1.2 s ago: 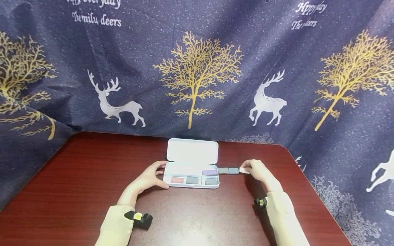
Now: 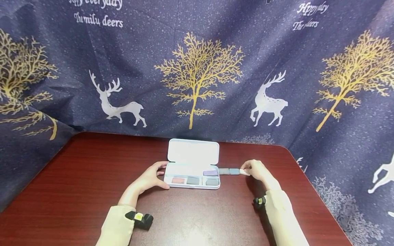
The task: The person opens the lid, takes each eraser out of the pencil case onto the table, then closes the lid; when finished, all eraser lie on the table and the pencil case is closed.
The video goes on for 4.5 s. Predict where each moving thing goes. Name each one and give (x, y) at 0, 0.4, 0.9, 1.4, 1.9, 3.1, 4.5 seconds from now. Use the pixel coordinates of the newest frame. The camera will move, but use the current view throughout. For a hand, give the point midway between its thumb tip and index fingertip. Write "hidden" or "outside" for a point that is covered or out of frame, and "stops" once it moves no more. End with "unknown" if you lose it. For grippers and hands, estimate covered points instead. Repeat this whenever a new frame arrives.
right hand: (243, 171) (243, 172) (237, 167) (221, 168) (210, 171) stops

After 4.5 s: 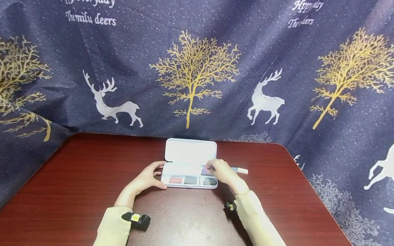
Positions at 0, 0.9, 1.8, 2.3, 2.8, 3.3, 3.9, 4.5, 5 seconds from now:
purple eraser: (207, 172) (234, 163) (255, 172) stops
right hand: (206, 171) (234, 163) (254, 173) (251, 172) (251, 171) (251, 169) (233, 162) (201, 167) (182, 175)

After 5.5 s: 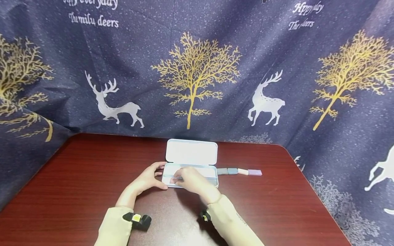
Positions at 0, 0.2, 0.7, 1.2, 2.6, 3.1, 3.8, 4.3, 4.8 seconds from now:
pink eraser: (175, 180) (175, 180) (175, 181) (175, 180) (176, 181) (176, 181) (190, 178) (212, 172) (225, 176)
right hand: (173, 181) (173, 182) (174, 182) (173, 181) (175, 181) (176, 181) (190, 176) (213, 172) (226, 175)

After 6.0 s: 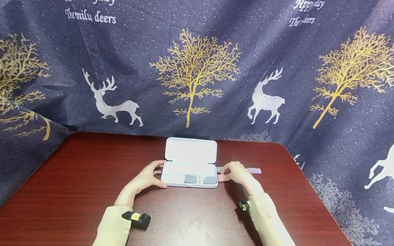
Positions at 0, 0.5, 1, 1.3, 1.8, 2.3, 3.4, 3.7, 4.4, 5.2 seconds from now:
right hand: (223, 177) (223, 177) (223, 176) (223, 176) (217, 173) (204, 172) (189, 182) stops

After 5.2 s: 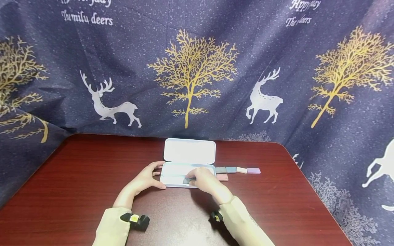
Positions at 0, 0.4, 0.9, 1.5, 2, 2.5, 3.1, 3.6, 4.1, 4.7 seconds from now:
gray-blue eraser: (188, 181) (189, 181) (189, 181) (190, 180) (214, 171) (231, 172) (236, 177) stops
right hand: (188, 182) (189, 181) (189, 181) (190, 180) (213, 171) (231, 172) (235, 177) stops

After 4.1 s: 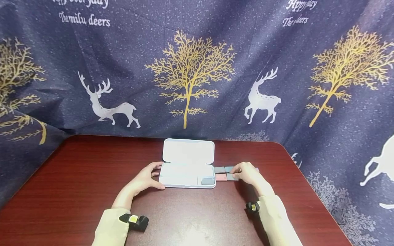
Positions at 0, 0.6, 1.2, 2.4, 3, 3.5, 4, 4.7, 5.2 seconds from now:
right hand: (232, 175) (232, 176) (233, 175) (222, 173) (209, 179) (207, 183) stops

